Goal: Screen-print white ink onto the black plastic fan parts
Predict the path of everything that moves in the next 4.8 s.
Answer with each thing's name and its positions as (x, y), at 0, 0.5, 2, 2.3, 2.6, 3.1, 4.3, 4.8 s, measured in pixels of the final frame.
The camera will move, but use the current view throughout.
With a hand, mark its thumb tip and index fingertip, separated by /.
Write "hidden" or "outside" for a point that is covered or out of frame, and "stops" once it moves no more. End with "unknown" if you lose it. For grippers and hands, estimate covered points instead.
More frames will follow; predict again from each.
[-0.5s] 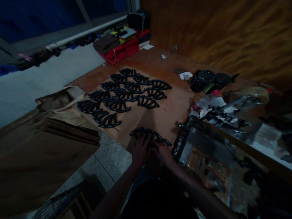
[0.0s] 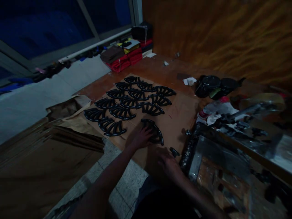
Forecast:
aluminium screen-printing frame with green mesh: (265, 155) (265, 155) (265, 155) (265, 155) (277, 176) (241, 201) (249, 206) outside
small ink squeegee: (289, 152) (289, 152) (289, 152) (289, 152) (289, 152) (289, 152) (262, 175) (290, 152)
fan-shaped bunch of black plastic parts: (153, 131) (146, 121) hidden (147, 123) stops
black plastic fan part: hidden hidden hidden (263, 211) (230, 189) hidden hidden (231, 190)
left hand: (151, 144)/(153, 135) (146, 129)/(145, 122) (196, 164)/(190, 157) (214, 166)/(203, 159) (270, 164)/(250, 155) (217, 186)/(209, 172) (213, 183)/(206, 168) (251, 176)/(243, 171)
right hand: (160, 162)/(157, 152) (164, 162)/(159, 153) outside (255, 209)/(244, 194) (222, 188)/(214, 179) unknown

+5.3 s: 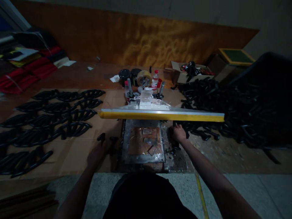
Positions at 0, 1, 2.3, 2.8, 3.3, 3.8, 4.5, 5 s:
aluminium screen-printing frame with green mesh: (154, 109) (152, 137) (155, 133) (157, 110) (157, 110) (158, 108) (150, 137) (151, 137)
small ink squeegee: (146, 98) (146, 98) (146, 98) (146, 98) (146, 98) (146, 98) (143, 123) (144, 139)
black plastic fan part: (102, 140) (104, 146) stops
black plastic fan part: (175, 127) hidden hidden (140, 137) (97, 148) (97, 149) stops
black plastic fan part: hidden hidden hidden hidden (176, 127) (146, 136) hidden hidden
left hand: (109, 143)/(106, 147) (124, 136)/(128, 132) (121, 128)/(127, 127) (140, 138)/(144, 142) (103, 148)/(104, 149) (117, 109)/(125, 109) (130, 141)/(129, 135) (131, 141)/(130, 136)
right hand: (173, 132)/(170, 131) (170, 121)/(169, 118) (167, 105)/(167, 101) (146, 139)/(146, 139) (178, 137)/(176, 130) (150, 142)/(144, 137) (148, 127)/(146, 124) (151, 141)/(146, 140)

